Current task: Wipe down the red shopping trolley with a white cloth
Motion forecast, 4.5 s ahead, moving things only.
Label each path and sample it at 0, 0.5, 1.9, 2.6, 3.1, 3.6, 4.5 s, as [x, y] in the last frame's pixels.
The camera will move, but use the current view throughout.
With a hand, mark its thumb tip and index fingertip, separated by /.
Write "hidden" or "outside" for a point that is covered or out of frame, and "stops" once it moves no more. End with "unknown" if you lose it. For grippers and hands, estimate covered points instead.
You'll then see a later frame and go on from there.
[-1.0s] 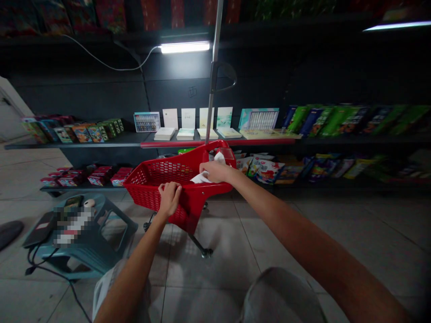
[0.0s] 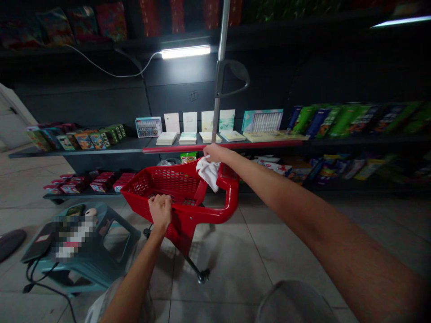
red shopping trolley: [181, 195] [183, 193] [180, 193] [181, 192] [181, 187] [182, 196] [161, 193]
white cloth: [209, 172] [221, 160] [217, 198] [208, 175] [198, 181] [263, 119] [190, 180]
left hand: [168, 197]/[170, 205] [166, 197]/[171, 206] [165, 197]/[169, 203] [149, 189]/[153, 190] [201, 205]/[198, 191] [170, 193]/[169, 193] [188, 204]/[190, 203]
right hand: [210, 158]/[210, 157] [228, 154]/[223, 153] [237, 201]/[227, 206] [221, 181]/[215, 174] [204, 186]/[201, 179] [280, 125]/[273, 121] [201, 182]/[196, 175]

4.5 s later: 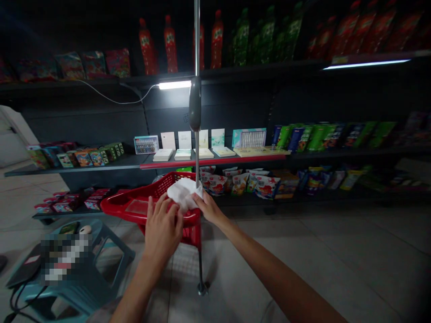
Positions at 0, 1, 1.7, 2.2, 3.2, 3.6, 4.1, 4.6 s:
red shopping trolley: [158, 205] [166, 208] [169, 209] [173, 209] [183, 205] [186, 201] stops
white cloth: [184, 193] [159, 205] [182, 203] [212, 199] [188, 203] [174, 207] [216, 201] [221, 209]
left hand: [182, 213]/[184, 213] [129, 215]/[128, 227] [130, 203]/[131, 202] [146, 211]/[137, 212] [154, 202]/[152, 205] [156, 200]/[152, 206] [156, 199]/[153, 204] [161, 199]/[156, 202]
right hand: [193, 194]/[189, 188] [173, 209]/[166, 204] [187, 205]/[185, 197] [218, 203]/[216, 196] [180, 217]/[180, 207] [174, 221]/[174, 206] [216, 209]/[217, 199] [216, 209]/[216, 212]

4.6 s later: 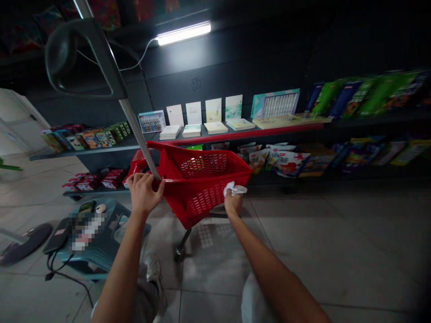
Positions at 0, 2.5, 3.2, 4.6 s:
white cloth: [234, 189] hidden [184, 203] hidden

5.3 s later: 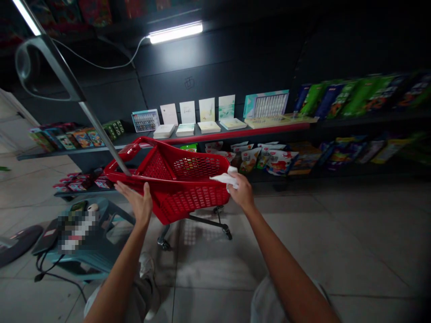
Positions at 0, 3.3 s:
white cloth: [226, 178] [199, 217]
left hand: [148, 184]/[120, 181] [157, 202]/[154, 181]
right hand: [232, 184]/[229, 173] [199, 217]/[201, 221]

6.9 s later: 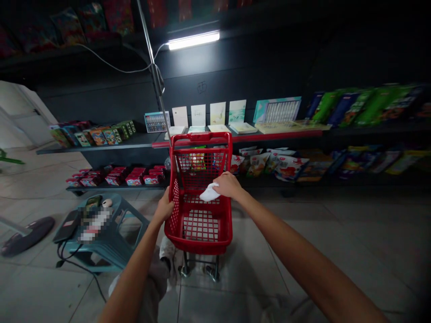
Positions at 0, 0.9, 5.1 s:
red shopping trolley: [200, 196] [200, 194] [215, 194]
white cloth: [210, 192] [212, 190] [221, 261]
left hand: [177, 200]/[176, 185] [177, 177]/[175, 174] [189, 183]/[184, 177]
right hand: [215, 186]/[216, 186] [216, 179]/[217, 183] [213, 257]/[222, 251]

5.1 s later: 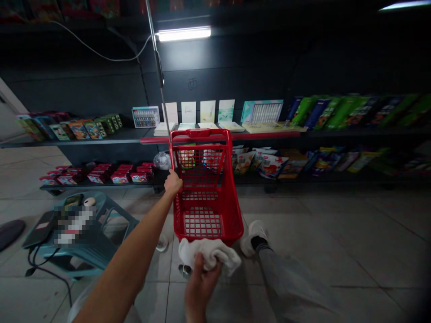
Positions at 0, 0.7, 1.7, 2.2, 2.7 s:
red shopping trolley: [204, 190] [202, 200] [201, 212] stops
white cloth: [209, 255] [213, 246] [170, 155] [200, 158] [202, 154]
left hand: [179, 180]/[174, 173] [179, 166]/[168, 160] [172, 173]/[164, 160] stops
right hand: [201, 252]/[210, 245] [223, 247]/[224, 246] [175, 154]/[168, 149] [207, 154]/[205, 153] [209, 148]/[205, 143]

